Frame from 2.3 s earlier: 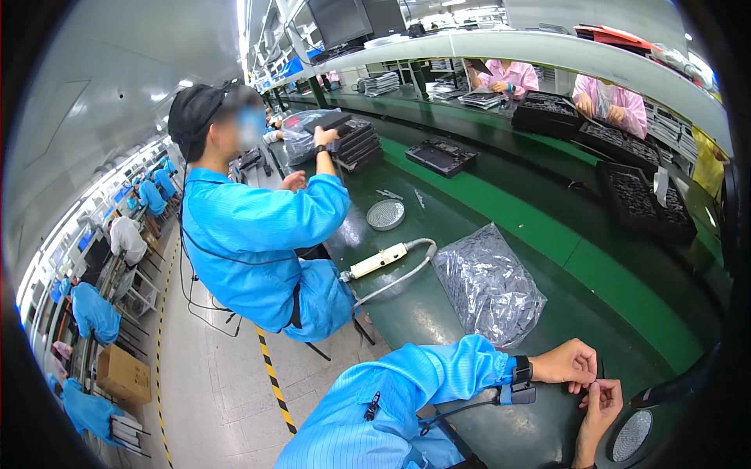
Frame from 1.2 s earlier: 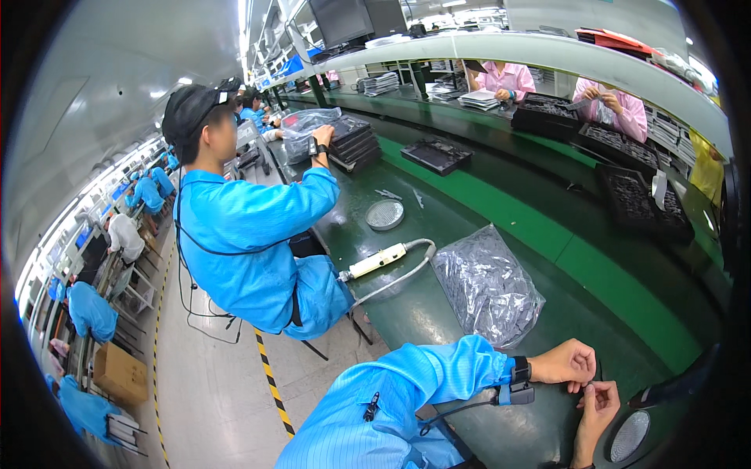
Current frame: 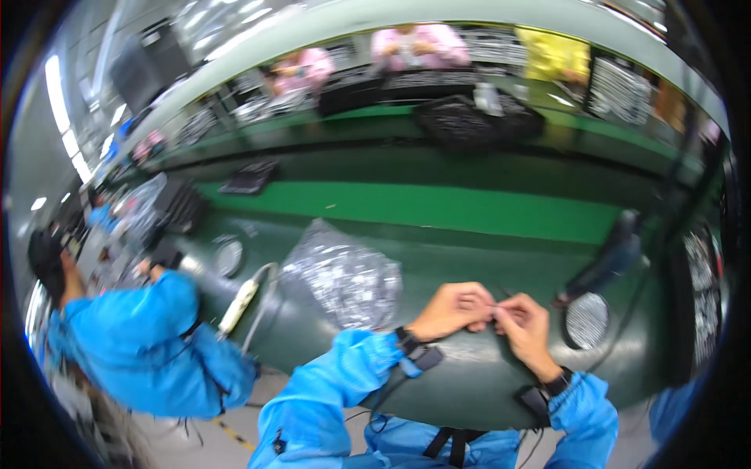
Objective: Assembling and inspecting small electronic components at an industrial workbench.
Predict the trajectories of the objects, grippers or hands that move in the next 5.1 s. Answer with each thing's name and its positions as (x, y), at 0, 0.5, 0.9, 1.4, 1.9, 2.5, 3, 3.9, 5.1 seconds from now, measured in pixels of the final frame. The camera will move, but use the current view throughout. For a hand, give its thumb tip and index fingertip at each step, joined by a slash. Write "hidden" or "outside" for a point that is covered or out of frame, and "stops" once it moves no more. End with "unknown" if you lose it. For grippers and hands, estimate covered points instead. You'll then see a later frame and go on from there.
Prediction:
left hand: (490, 315)/(490, 310) (479, 313)/(476, 311) stops
right hand: (499, 315)/(498, 312) (487, 317)/(486, 314) (486, 317)/(486, 316) (486, 318)/(487, 316) (485, 318)/(485, 314) stops

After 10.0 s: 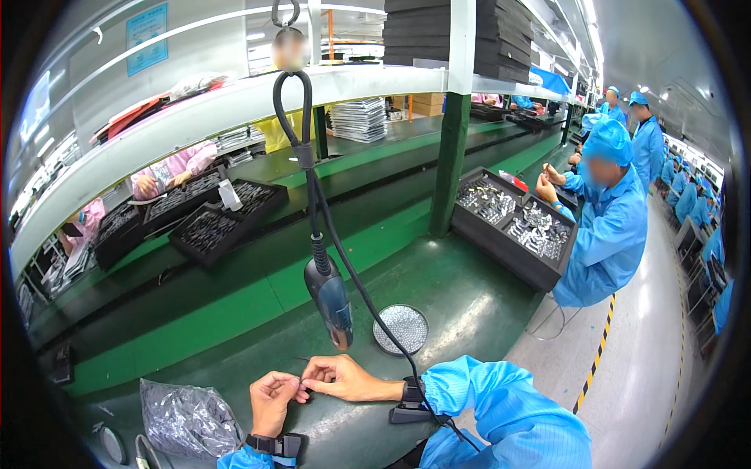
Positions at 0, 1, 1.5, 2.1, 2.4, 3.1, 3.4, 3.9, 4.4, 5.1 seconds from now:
small gray component: (300, 381) (302, 380) (301, 380) (306, 379) (302, 382) (304, 381) (300, 377) (185, 385) (225, 408) hidden
left hand: (296, 384)/(297, 384) (298, 386)/(297, 383) (298, 385)/(297, 383) (300, 385)/(298, 382) (298, 385)/(297, 385) (300, 384)/(302, 382) (297, 381)/(299, 381) (191, 397)/(186, 390) (225, 413)/(222, 407) (311, 362)/(314, 368)
right hand: (308, 388)/(305, 383) (309, 386)/(306, 382) (309, 386)/(308, 383) (310, 386)/(307, 381) (310, 386)/(308, 384) (310, 385)/(310, 382) (311, 377)/(309, 377) (314, 363)/(313, 368) (311, 367)/(313, 374) (320, 360)/(324, 366)

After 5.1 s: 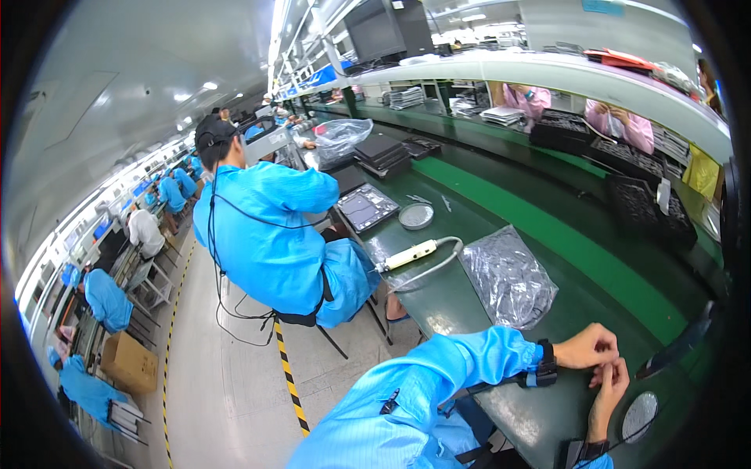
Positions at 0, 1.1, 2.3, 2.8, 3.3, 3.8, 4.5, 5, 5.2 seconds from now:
left hand: (616, 355)/(610, 361) (529, 307)/(536, 302) (500, 316)/(527, 295) (540, 322)/(551, 307) (615, 351)/(603, 363) (610, 355)/(599, 369) stops

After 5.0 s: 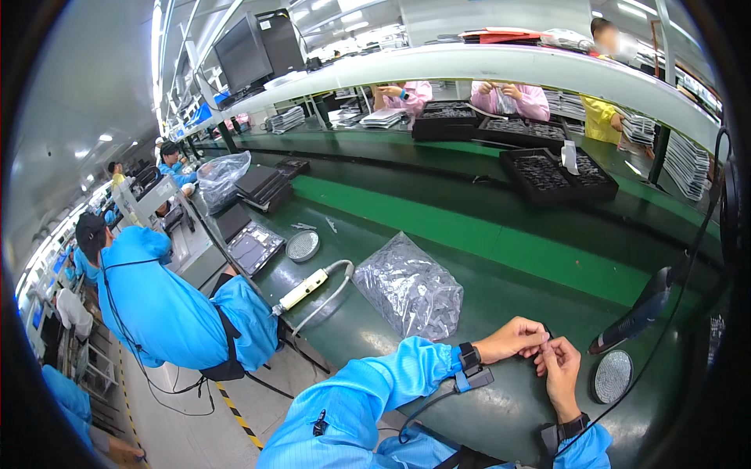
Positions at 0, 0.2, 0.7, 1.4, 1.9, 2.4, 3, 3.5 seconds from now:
left hand: (548, 338)/(543, 352) (549, 339)/(542, 354) (550, 339)/(545, 353) (544, 325)/(542, 336) (543, 321)/(542, 334) (552, 327)/(551, 336) (559, 329)/(557, 341) (558, 333)/(555, 344)

